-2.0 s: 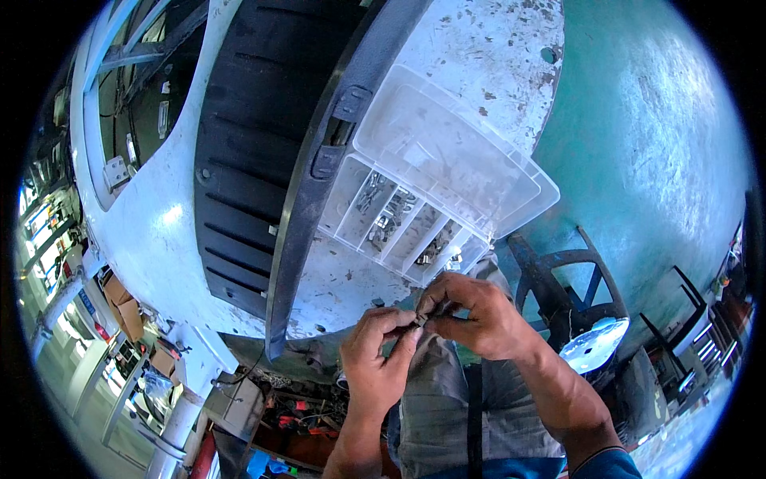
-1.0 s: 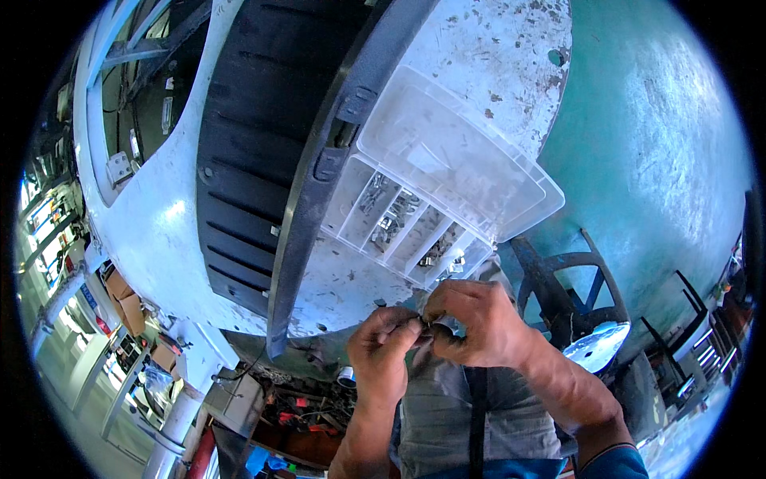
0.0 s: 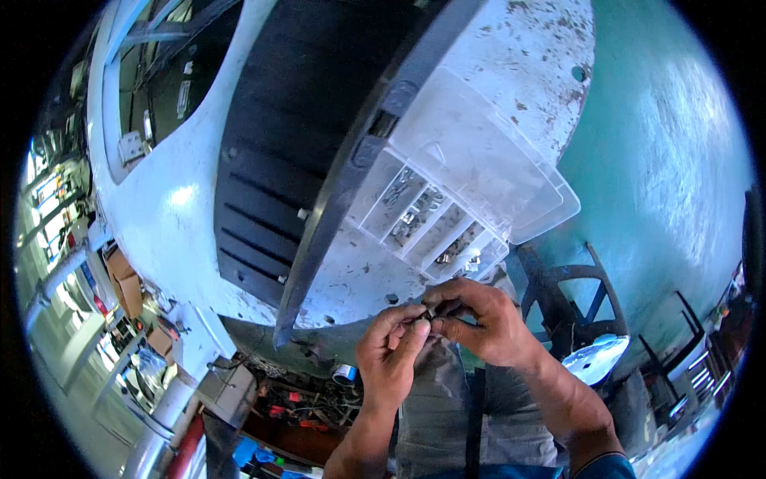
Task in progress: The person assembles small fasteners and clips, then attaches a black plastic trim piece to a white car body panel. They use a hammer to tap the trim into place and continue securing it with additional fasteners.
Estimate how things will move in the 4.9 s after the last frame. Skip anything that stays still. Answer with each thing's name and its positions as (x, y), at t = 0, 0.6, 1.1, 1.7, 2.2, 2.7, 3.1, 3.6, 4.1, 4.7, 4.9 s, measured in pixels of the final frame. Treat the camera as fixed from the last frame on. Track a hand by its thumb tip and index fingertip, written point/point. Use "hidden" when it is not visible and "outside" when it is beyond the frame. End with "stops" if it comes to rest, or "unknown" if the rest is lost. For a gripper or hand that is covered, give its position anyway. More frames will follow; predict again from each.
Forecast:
small metal clip fastener: (427, 315) hidden hidden hidden hidden (404, 313) (416, 354) (407, 341) (409, 344) (429, 346) (433, 345)
left hand: (423, 326)/(418, 308) (356, 302)/(367, 283) (327, 324)/(324, 305) (358, 342)/(358, 336) (369, 262)/(364, 251) (411, 314)/(408, 309) (416, 358)/(413, 348) (399, 344)/(399, 334) (400, 347)/(399, 338) (424, 353)/(421, 342) (424, 354)/(421, 341)
right hand: (438, 328)/(434, 305) (404, 402)/(387, 380) (458, 328)/(463, 311) (453, 327)/(456, 317) (440, 356)/(437, 343) (443, 342)/(445, 332) (425, 372)/(421, 354) (414, 350)/(410, 335) (422, 352)/(420, 338) (442, 349)/(439, 339) (446, 346)/(445, 337)

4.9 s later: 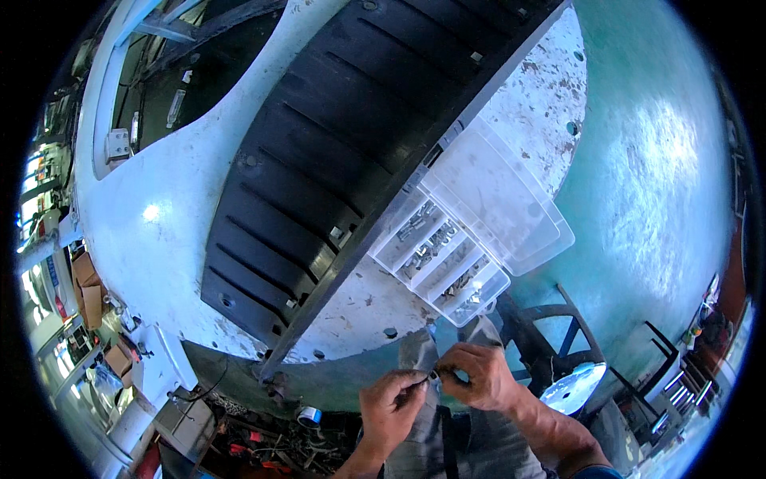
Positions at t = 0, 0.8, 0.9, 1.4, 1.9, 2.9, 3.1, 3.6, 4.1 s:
small metal clip fastener: (433, 376) (437, 383) (436, 384) (431, 385) (431, 386) (441, 387) (450, 417) outside hidden
left hand: (423, 385)/(420, 373) (432, 393)/(431, 380) (433, 393)/(430, 379) (428, 394)/(425, 379) (423, 393)/(420, 381) (435, 401)/(428, 382) (442, 426)/(435, 411) outside unknown
right hand: (447, 377)/(445, 367) (444, 384)/(441, 373) (444, 384)/(439, 375) (441, 389)/(437, 378) (443, 397)/(445, 382) (456, 396)/(459, 383) (466, 427)/(463, 407) outside unknown

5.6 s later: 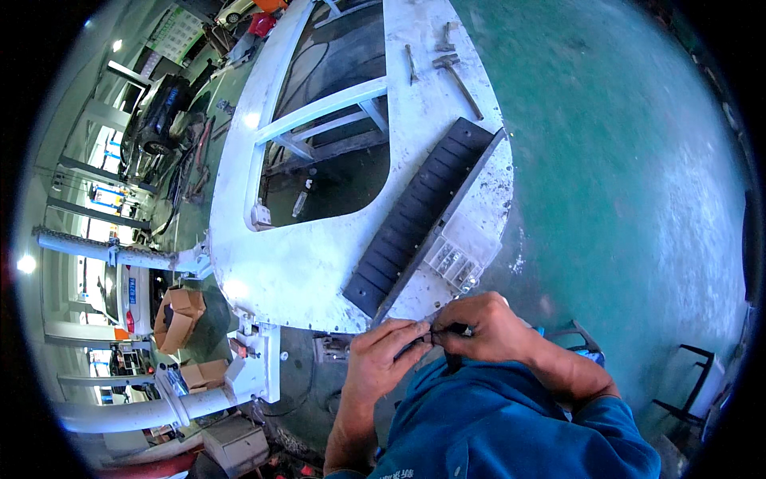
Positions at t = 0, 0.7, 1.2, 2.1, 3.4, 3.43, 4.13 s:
left hand: (426, 344)/(425, 324) (431, 350)/(435, 330) (430, 348)/(429, 329) (414, 344)/(405, 327) (427, 344)/(425, 332) stops

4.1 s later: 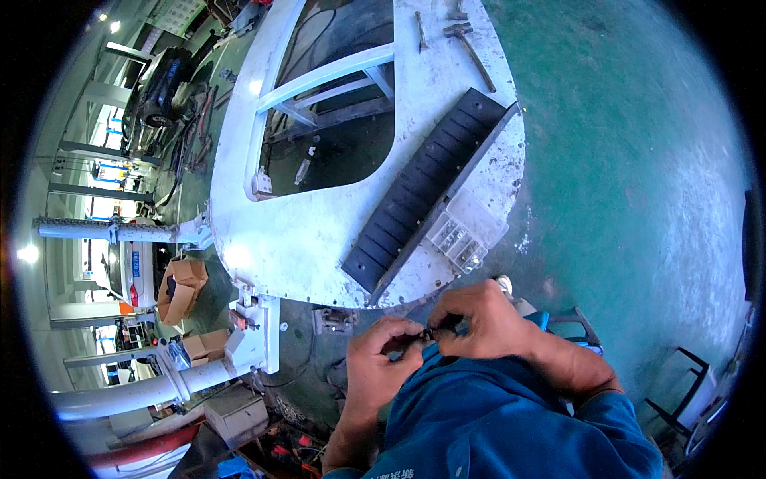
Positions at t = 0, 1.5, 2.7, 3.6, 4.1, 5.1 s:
left hand: (418, 343)/(416, 326) (422, 337)/(413, 324) (419, 338)/(408, 325) (419, 348)/(405, 334) (414, 348)/(402, 328) (421, 354)/(416, 342)
right hand: (446, 333)/(439, 323) (444, 328)/(440, 316) (441, 336)/(428, 316) (442, 342)/(433, 319) (444, 336)/(435, 318) (437, 354)/(438, 334)

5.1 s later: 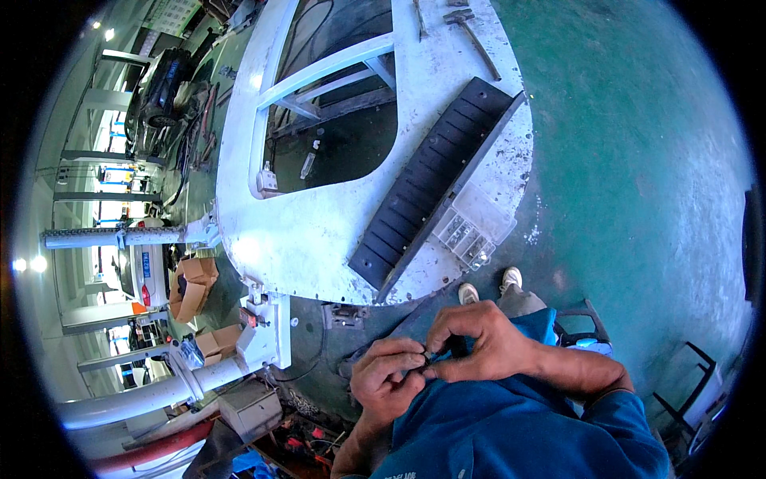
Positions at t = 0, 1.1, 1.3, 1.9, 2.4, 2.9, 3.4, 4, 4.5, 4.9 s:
small metal clip fastener: (427, 359) (431, 363) (429, 365) (432, 365) (446, 364) (454, 364) (456, 359) (449, 336) (449, 345) (447, 342)
left hand: (422, 368)/(416, 357) (435, 366)/(429, 347) (428, 367)/(427, 348) (432, 368)/(428, 350) (444, 376)/(440, 357) (452, 376)/(446, 358) (458, 369)/(450, 352) (453, 345)/(440, 326) (451, 354)/(439, 338) (446, 351)/(436, 334)
right hand: (436, 372)/(438, 351) (442, 372)/(445, 349) (443, 371)/(446, 350) (447, 373)/(448, 353) (454, 373)/(451, 359) (462, 373)/(459, 360) (461, 357)/(459, 350) (460, 326)/(461, 329) (460, 338)/(463, 341) (458, 334)/(457, 339)

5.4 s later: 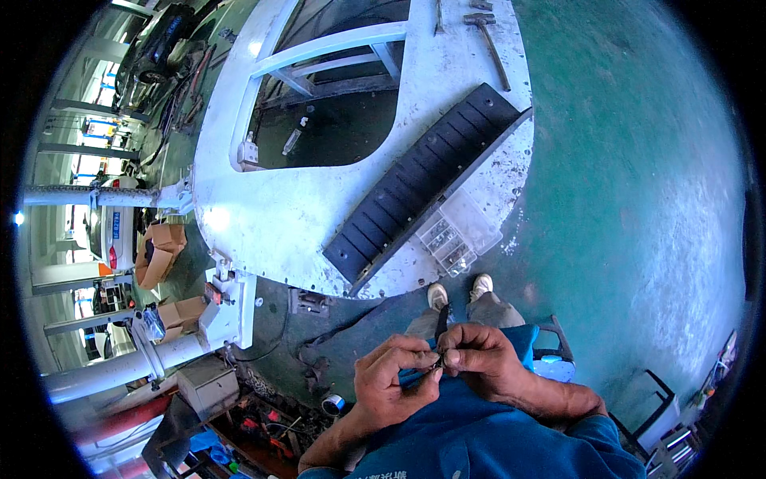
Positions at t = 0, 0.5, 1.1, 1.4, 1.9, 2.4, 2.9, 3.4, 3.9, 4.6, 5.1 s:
small metal clip fastener: (439, 362) (443, 377) (444, 383) (449, 377) (443, 378) (441, 378) (440, 380) (437, 389) (432, 388) (432, 374) (434, 375)
left hand: (438, 371)/(428, 358) (438, 384)/(433, 373) (444, 387)/(437, 376) (446, 384)/(448, 365) (440, 381)/(442, 363) (440, 381)/(438, 362) (440, 385)/(435, 365) (437, 395)/(432, 377) (428, 395)/(427, 376) (426, 385)/(422, 364) (431, 388)/(425, 372)
right hand: (451, 356)/(449, 358) (452, 375)/(443, 371) (451, 380)/(444, 379) (456, 377)/(449, 373) (454, 374)/(447, 370) (451, 372)/(447, 369) (448, 377)/(443, 372) (446, 387)/(442, 382) (444, 391)/(440, 376) (445, 382)/(440, 366) (443, 384)/(440, 366)

